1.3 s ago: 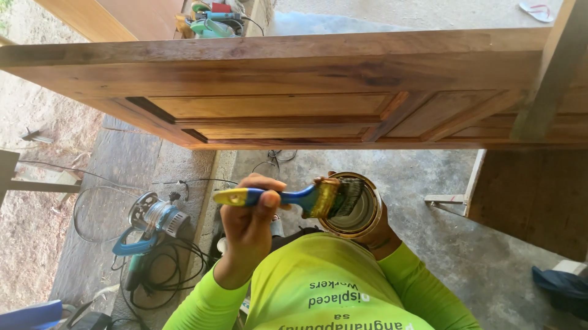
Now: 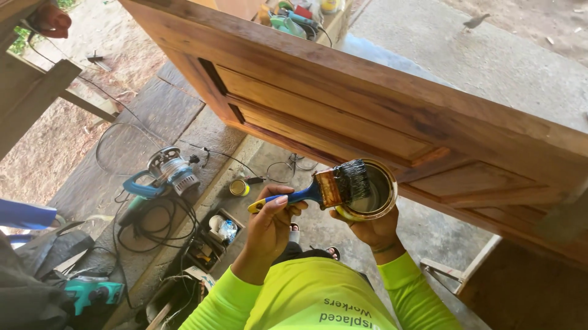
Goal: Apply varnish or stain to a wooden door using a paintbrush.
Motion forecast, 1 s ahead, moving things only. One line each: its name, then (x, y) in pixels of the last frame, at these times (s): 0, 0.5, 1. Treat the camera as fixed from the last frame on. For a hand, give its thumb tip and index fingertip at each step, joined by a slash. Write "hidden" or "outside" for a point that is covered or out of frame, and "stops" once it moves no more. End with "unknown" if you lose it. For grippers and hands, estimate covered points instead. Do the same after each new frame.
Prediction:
paintbrush with blue and yellow handle: (311, 192) (270, 127) (331, 130)
open metal varnish can: (366, 191) (373, 199) (391, 233)
left hand: (281, 200)/(287, 190) (267, 151)/(261, 136) (336, 154)/(328, 140)
right hand: (384, 187)/(355, 176) (396, 193)/(355, 176) (416, 224)/(372, 197)

